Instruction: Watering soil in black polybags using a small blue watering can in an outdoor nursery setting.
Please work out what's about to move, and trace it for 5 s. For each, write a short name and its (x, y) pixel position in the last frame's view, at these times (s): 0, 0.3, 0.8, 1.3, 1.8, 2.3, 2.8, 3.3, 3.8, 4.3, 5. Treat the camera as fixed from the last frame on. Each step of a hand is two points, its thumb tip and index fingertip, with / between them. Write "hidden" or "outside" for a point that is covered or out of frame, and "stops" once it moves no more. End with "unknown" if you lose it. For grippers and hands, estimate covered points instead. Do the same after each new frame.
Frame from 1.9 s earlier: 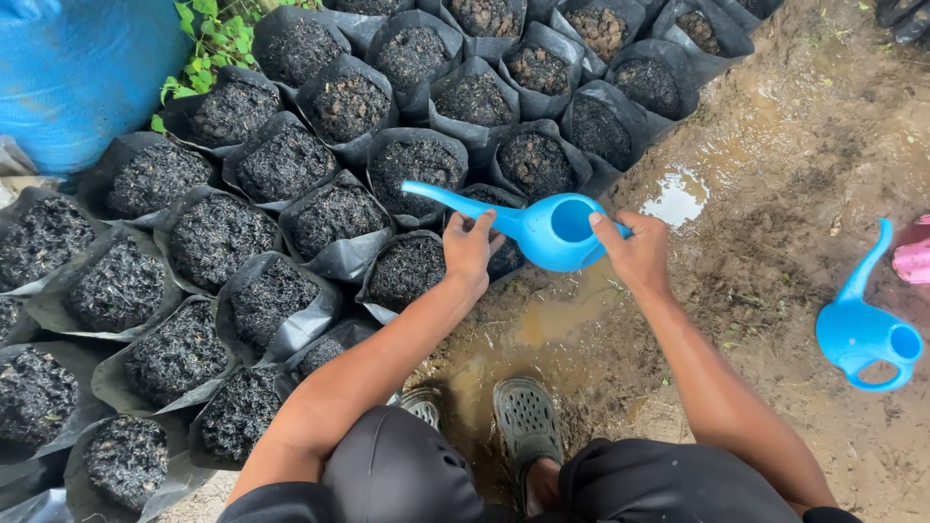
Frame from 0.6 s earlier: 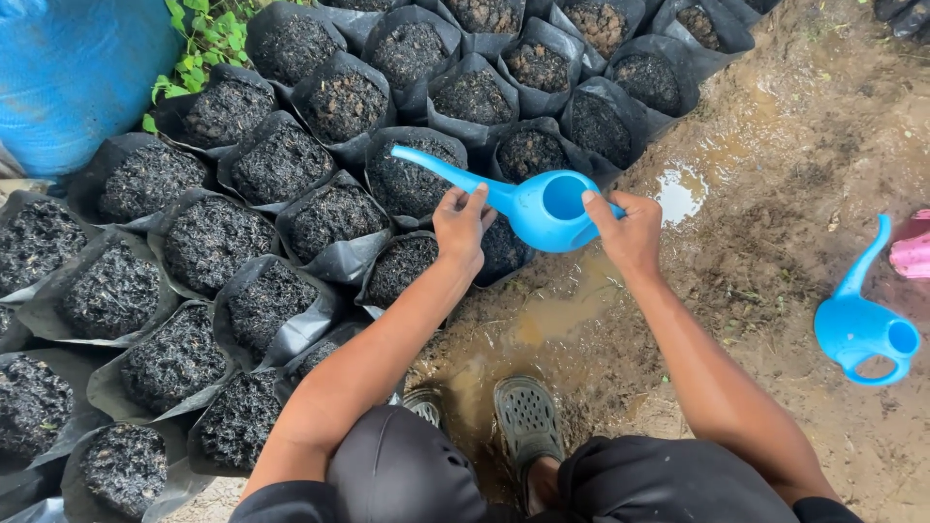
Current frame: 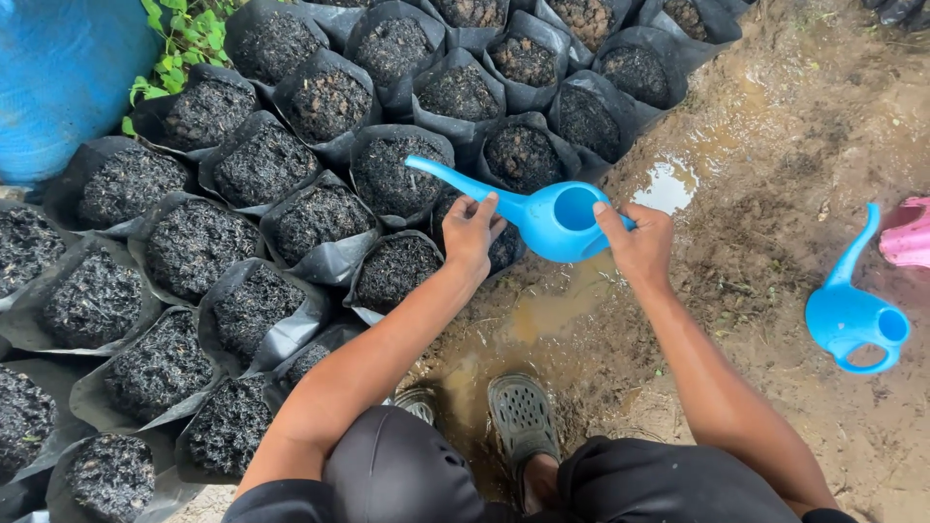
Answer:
small blue watering can: (561, 224) (570, 228) (569, 219) (568, 181) (540, 130) (464, 129) (402, 107) (324, 78) (290, 98) (323, 103) (333, 96)
left hand: (492, 197)/(490, 202) (500, 198)/(497, 205) (503, 188)/(498, 191) (485, 141)/(486, 135) (443, 90)/(432, 70) (348, 87)/(359, 94) (266, 80)/(297, 91) (226, 55)/(217, 54) (192, 72)/(192, 78) (232, 77)/(225, 85) (246, 79)/(242, 91)
right hand: (599, 206)/(620, 246) (607, 212)/(628, 251) (611, 204)/(628, 244) (627, 155)/(626, 201) (610, 102)/(625, 155) (515, 92)/(529, 138) (447, 63)/(467, 117) (376, 26)/(400, 86) (333, 59)/(356, 113) (359, 77)/(384, 114) (359, 59)/(383, 101)

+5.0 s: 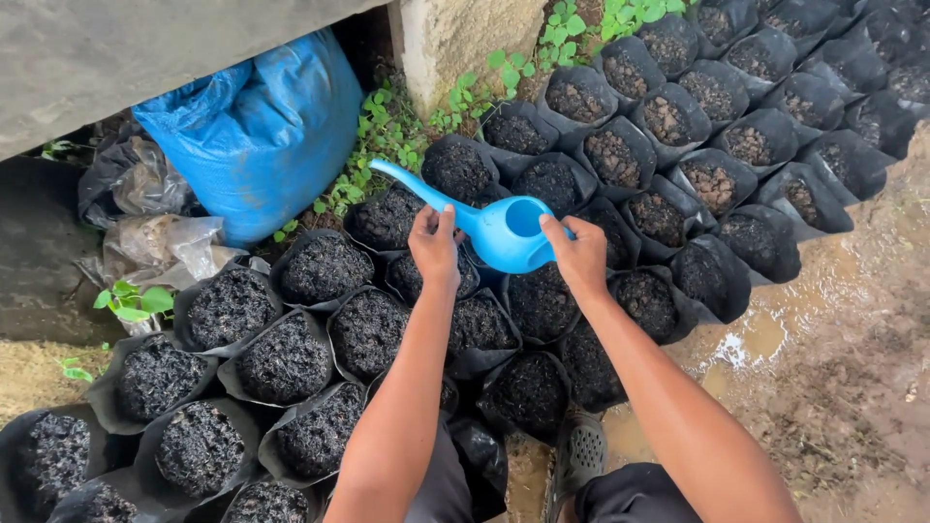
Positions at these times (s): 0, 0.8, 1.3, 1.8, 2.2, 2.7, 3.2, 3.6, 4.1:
small blue watering can: (511, 235) (528, 248) (541, 252) (545, 249) (532, 244) (531, 252) (524, 256) (513, 255) (503, 251)
left hand: (446, 209)/(431, 209) (468, 219)/(452, 222) (485, 221)/(467, 224) (486, 222)/(473, 221) (472, 220)/(458, 218) (470, 225)/(456, 225) (464, 231)/(448, 235) (452, 231)/(435, 236) (442, 228)/(427, 234)
right hand: (546, 217)/(556, 251) (562, 231)/(578, 264) (577, 235)/(591, 267) (579, 234)/(592, 267) (567, 227)/(581, 262) (563, 235)/(577, 267) (556, 237)/(572, 269) (542, 235)/(556, 266) (531, 233)/(547, 263)

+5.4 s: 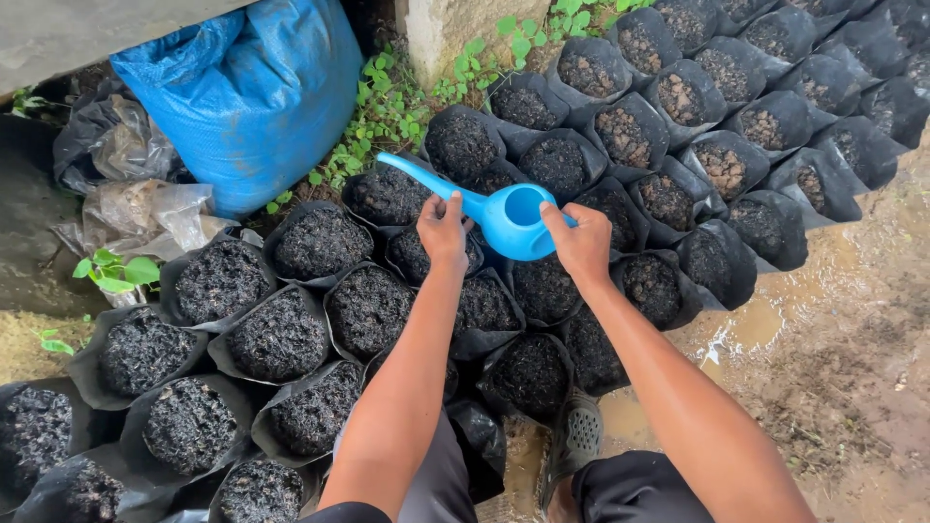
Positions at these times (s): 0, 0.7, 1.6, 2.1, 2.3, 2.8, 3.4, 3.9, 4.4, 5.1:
small blue watering can: (519, 222) (526, 221) (527, 219) (539, 225) (541, 228) (538, 230) (535, 233) (543, 236) (549, 233) (553, 247)
left hand: (455, 195)/(443, 195) (463, 194)/(447, 189) (469, 195)/(451, 186) (478, 199)/(460, 192) (478, 202)/(462, 195) (474, 204)/(457, 200) (471, 204)/(459, 203) (480, 204)/(465, 202) (487, 202)/(467, 195) (489, 214)/(469, 213)
right hand: (547, 206)/(560, 239) (561, 203)/(573, 239) (559, 202)/(569, 238) (572, 208)/(584, 243) (572, 212)/(584, 246) (570, 211)/(582, 247) (568, 215)/(582, 250) (579, 219)/(592, 257) (592, 217)/(598, 254) (591, 230)/(603, 266)

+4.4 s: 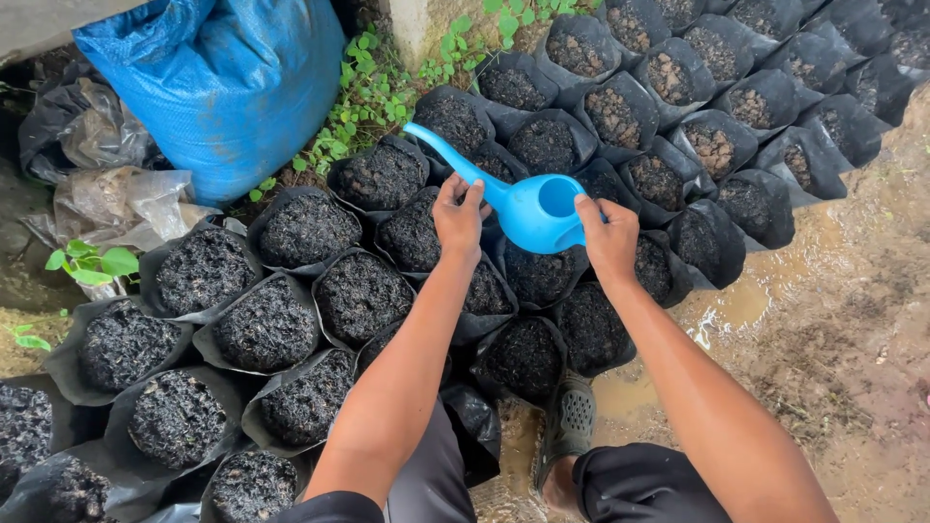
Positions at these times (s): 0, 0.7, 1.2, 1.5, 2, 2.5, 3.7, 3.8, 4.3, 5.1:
small blue watering can: (541, 215) (545, 229) (536, 231) (527, 230) (521, 227) (520, 225) (508, 220) (510, 220) (499, 216) (498, 214)
left hand: (478, 184)/(457, 179) (480, 197)/(460, 197) (469, 203)/(450, 205) (460, 202)/(441, 205) (454, 201)/(438, 204) (451, 199)/(438, 202) (438, 195)/(431, 196) (440, 195)/(432, 196) (429, 188)/(416, 194) (430, 189)/(418, 188)
right hand: (584, 198)/(590, 235) (583, 211)/(596, 247) (570, 212)/(585, 248) (559, 211)/(576, 246) (551, 210)/(570, 243) (549, 208)/(569, 242) (536, 203)/(552, 235) (538, 202)/(553, 234) (525, 197)/(542, 230) (523, 196)/(538, 229)

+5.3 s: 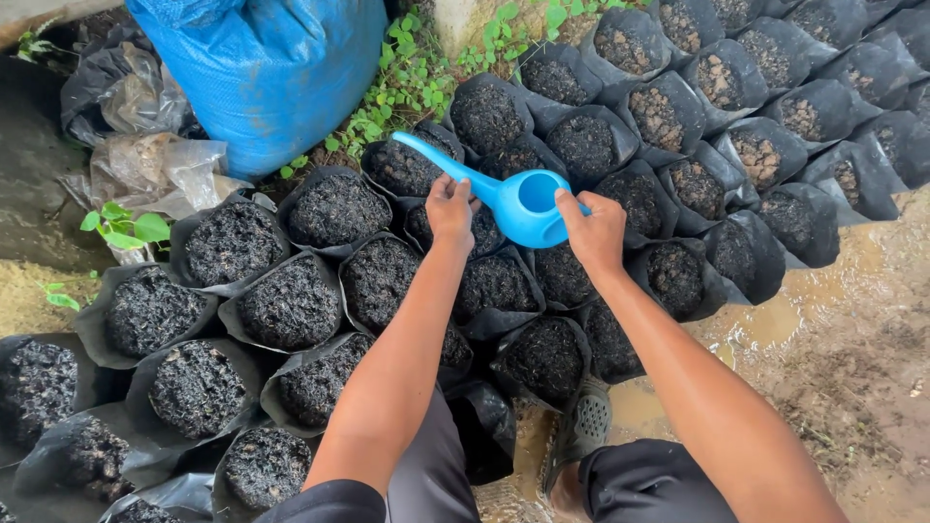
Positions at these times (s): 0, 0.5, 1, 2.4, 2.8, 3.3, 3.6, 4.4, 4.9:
small blue watering can: (532, 209) (543, 210) (546, 216) (509, 209) (498, 211) (497, 211) (494, 212) (478, 211) (465, 213)
left hand: (462, 183)/(450, 178) (475, 183)/(460, 177) (478, 187)/(464, 184) (435, 181)/(421, 179) (421, 189)/(409, 189) (420, 190)/(413, 191) (416, 189)/(406, 191) (397, 193)/(390, 194) (385, 197)/(378, 199)
right hand: (561, 193)/(575, 229) (572, 195)/(586, 231) (580, 199)/(594, 236) (544, 186)/(559, 224) (530, 183)/(547, 222) (526, 184)/(542, 222) (522, 184)/(539, 221) (505, 182)/(523, 218) (488, 183)/(511, 218)

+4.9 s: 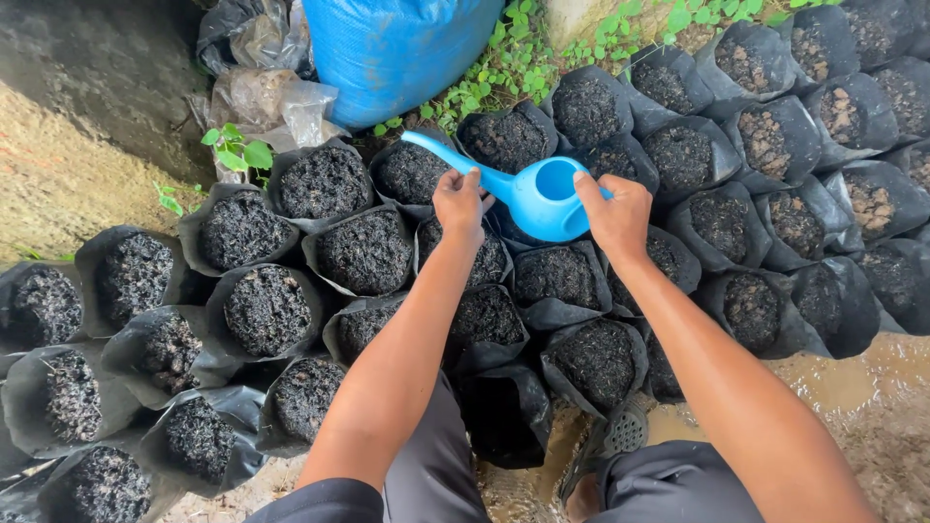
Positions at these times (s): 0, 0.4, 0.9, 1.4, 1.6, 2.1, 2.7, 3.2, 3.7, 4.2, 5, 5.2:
small blue watering can: (549, 200) (544, 201) (542, 205) (564, 216) (574, 219) (576, 222) (596, 227) (619, 234) (610, 226) (598, 223) (596, 214) (590, 216)
left hand: (474, 170)/(464, 173) (465, 172)/(452, 176) (463, 180)/(452, 184) (486, 193)/(471, 195) (495, 199)/(481, 200) (495, 201)/(482, 204) (517, 203)/(502, 204) (542, 204)/(527, 204) (535, 193)/(517, 195) (526, 188)/(509, 190) (524, 179)/(505, 179) (518, 183)/(502, 182)
right hand: (582, 174)/(597, 214) (574, 175)/(590, 212) (573, 178)/(589, 214) (598, 188)/(612, 227) (612, 192)/(624, 232) (609, 196)/(626, 232) (633, 203)/(649, 243) (663, 213)/(676, 254) (652, 204)/(666, 248) (640, 202)/(653, 243) (639, 197)/(651, 240) (630, 196)/(641, 239)

